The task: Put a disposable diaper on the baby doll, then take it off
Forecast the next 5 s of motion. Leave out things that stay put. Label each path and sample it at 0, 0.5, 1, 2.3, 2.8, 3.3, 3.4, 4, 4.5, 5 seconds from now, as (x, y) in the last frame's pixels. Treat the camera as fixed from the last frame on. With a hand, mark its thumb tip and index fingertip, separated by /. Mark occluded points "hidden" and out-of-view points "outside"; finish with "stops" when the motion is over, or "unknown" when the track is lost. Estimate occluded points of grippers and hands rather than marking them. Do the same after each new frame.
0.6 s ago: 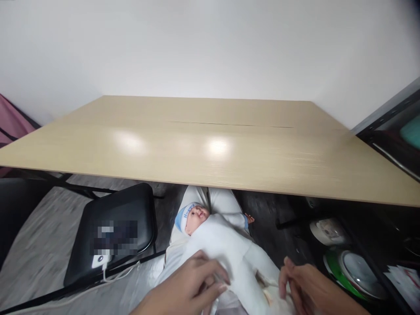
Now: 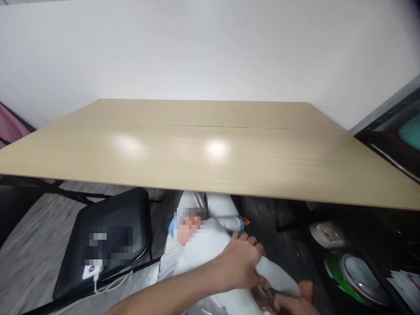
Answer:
baby doll in white outfit: (207, 249) (196, 242) (193, 243) (186, 255) (198, 263) (211, 273) (218, 262) (219, 179) (214, 161) (212, 134)
left hand: (272, 294)/(261, 258) (263, 283)/(258, 249) (255, 289)/(255, 268) (223, 301)/(228, 274) unknown

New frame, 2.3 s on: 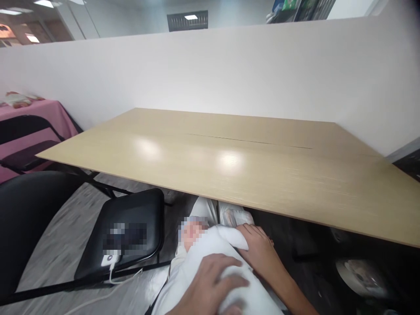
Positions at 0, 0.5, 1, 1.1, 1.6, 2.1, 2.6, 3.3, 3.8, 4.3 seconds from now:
baby doll in white outfit: (207, 254) (215, 266) (231, 270) (238, 262) (239, 192) (236, 177) (234, 147) (233, 135) stops
right hand: (241, 240)/(236, 237) (244, 239)/(235, 234) (289, 243)/(276, 230) (292, 235)/(282, 220) (276, 189)/(276, 186) (270, 180)/(269, 177) (256, 151)/(257, 154) (255, 145)/(257, 138) (257, 145)/(260, 138) (263, 168)/(271, 155)

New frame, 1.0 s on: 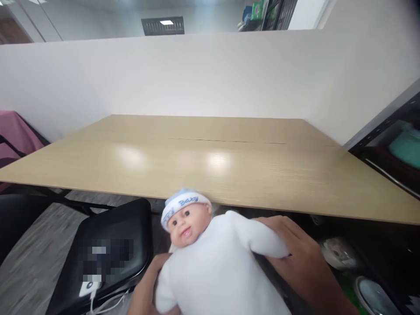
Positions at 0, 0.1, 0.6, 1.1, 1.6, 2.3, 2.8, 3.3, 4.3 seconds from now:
baby doll in white outfit: (217, 276) (223, 266) (223, 194) (219, 179) (216, 149) (214, 138) stops
left hand: (183, 283)/(182, 255) (182, 267)/(183, 241) (192, 184)/(192, 174) (193, 168)/(194, 162) (198, 148)/(198, 140) (191, 143)/(189, 136) (189, 143)/(186, 136) (187, 160)/(183, 152) (116, 281)/(115, 266)
right hand: (269, 238)/(256, 227) (271, 229)/(261, 217) (256, 187)/(256, 184) (251, 178)/(250, 175) (237, 151)/(238, 154) (236, 145)/(238, 139) (238, 146)/(240, 138) (243, 167)/(248, 155) (248, 259)/(247, 253)

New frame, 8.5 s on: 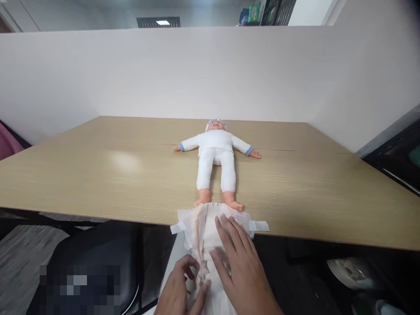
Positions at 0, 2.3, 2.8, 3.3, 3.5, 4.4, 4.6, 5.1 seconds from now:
baby doll in white outfit: (216, 143) (220, 133) (213, 131) (214, 141) (214, 141) (215, 127) stops
white disposable diaper: (213, 249) hidden (214, 177) (214, 177) (214, 177) (213, 174) (214, 162) (213, 148)
left hand: (203, 279)/(195, 263) (223, 135)/(223, 127) (227, 151)/(229, 140) (200, 173)/(204, 167) (187, 185)/(202, 177) (202, 179)/(200, 180) (204, 154)/(205, 155) (209, 131)/(204, 140)

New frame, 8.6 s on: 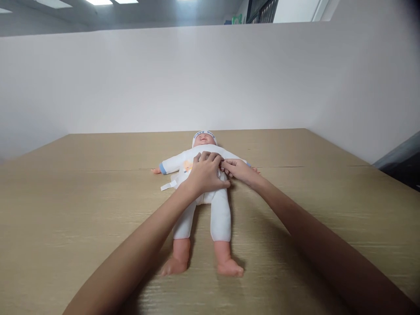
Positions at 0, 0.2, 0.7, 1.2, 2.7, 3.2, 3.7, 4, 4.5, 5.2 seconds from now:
left hand: (229, 183)/(225, 166) (228, 183)/(224, 166) (205, 159)/(204, 149) (190, 166)/(187, 169) (191, 163)/(183, 172) (200, 173)/(191, 161) (195, 176)/(190, 164) (199, 215)/(198, 213) (204, 201)/(192, 206) (200, 200)/(188, 193)
right hand: (218, 163)/(224, 171) (219, 166)/(222, 169) (229, 184)/(219, 168) (228, 185)/(218, 170) (191, 154)/(196, 163) (193, 161)/(201, 166) (205, 167)/(199, 163) (207, 217)/(206, 218) (209, 208)/(210, 208) (212, 200)/(222, 193)

